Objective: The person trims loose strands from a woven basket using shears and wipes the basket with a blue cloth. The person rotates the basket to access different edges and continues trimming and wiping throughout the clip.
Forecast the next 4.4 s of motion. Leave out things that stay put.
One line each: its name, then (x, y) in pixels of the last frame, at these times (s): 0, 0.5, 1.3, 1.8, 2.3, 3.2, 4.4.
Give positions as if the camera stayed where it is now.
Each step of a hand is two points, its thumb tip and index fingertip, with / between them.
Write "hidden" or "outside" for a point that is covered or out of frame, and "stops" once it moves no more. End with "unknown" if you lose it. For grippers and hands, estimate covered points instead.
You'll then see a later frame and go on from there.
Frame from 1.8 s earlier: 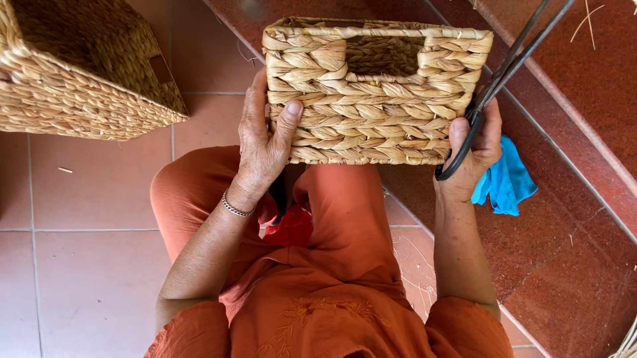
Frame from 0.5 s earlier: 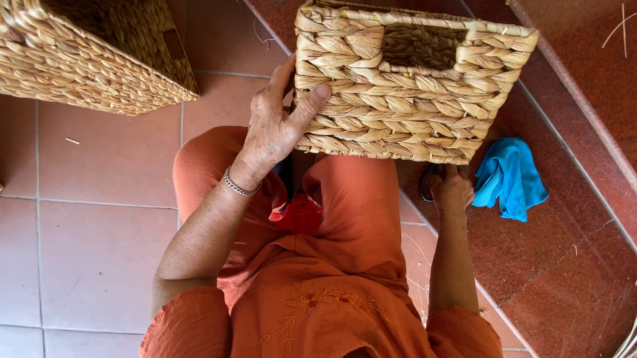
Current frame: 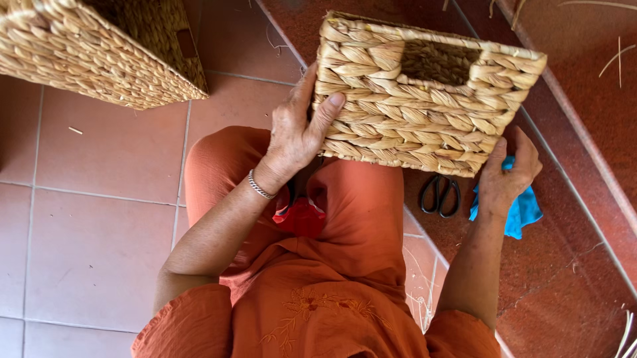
small woven rectangular basket: (420, 97) (421, 101) (417, 83) (432, 79) (463, 57) (436, 72) (442, 73)
blue cloth: (518, 204) (508, 198) (564, 92) (539, 62) (410, 137) (587, 42) (490, 107)
left hand: (337, 97)/(316, 61) (337, 99)/(314, 56) (374, 35)/(342, 63) (374, 37)/(346, 66) (376, 30)/(350, 62) (367, 32)/(340, 62) (370, 31)/(350, 54)
right hand: (494, 147)/(516, 133) (474, 191)/(520, 172) (487, 94)/(576, 64) (447, 75)/(476, 36) (377, 145)/(376, 126) (547, 33)/outside (412, 133)/(456, 86)

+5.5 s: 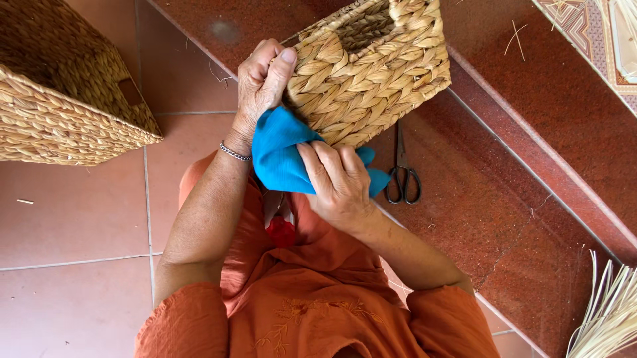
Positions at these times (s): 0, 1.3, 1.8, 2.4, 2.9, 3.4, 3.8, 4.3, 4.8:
small woven rectangular basket: (368, 72) (352, 71) (346, 71) (357, 83) (355, 83) (354, 91) (377, 83) (372, 86) (374, 93)
blue cloth: (294, 154) (361, 69) (434, 26) (484, 64) (483, 74) (432, 66) (331, 87) (409, 60) (411, 70)
left hand: (291, 52)/(285, 71) (287, 49)/(288, 67) (276, 50)/(274, 48) (316, 46)/(281, 54) (321, 53)/(313, 42) (291, 51)/(279, 73) (293, 53)/(280, 74) (304, 59)/(306, 43) (317, 61)/(312, 65)
right hand: (304, 165)/(320, 138) (358, 99)/(389, 66) (421, 54)/(465, 26) (480, 65)/(482, 55) (465, 91)/(492, 72) (416, 78)/(450, 58) (330, 110)/(340, 86) (398, 89)/(426, 64) (393, 99)/(425, 73)

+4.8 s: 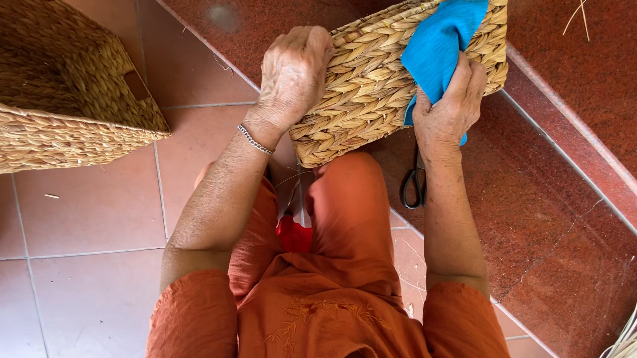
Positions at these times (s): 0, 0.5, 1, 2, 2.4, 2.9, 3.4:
small woven rectangular basket: (396, 80) (393, 75) (394, 96) (393, 88) (396, 83) (397, 83) (389, 94)
black-handled metal shears: (415, 167) (415, 167) (415, 167) (438, 160) (381, 110) (378, 106) (461, 161)
blue cloth: (441, 55) (510, 90) (481, 194) stops
left hand: (326, 44)/(320, 50) (323, 34)/(321, 36) (323, 45)/(326, 44) (321, 40)/(314, 39) (323, 40)/(316, 38) (326, 42)/(319, 39) (290, 40)/(288, 52)
right hand: (420, 82)/(462, 52) (501, 98)/(524, 89) (441, 184)/(472, 167) (417, 177)/(450, 153) (385, 140)/(399, 102) (384, 132)/(394, 96) (444, 168)/(467, 157)

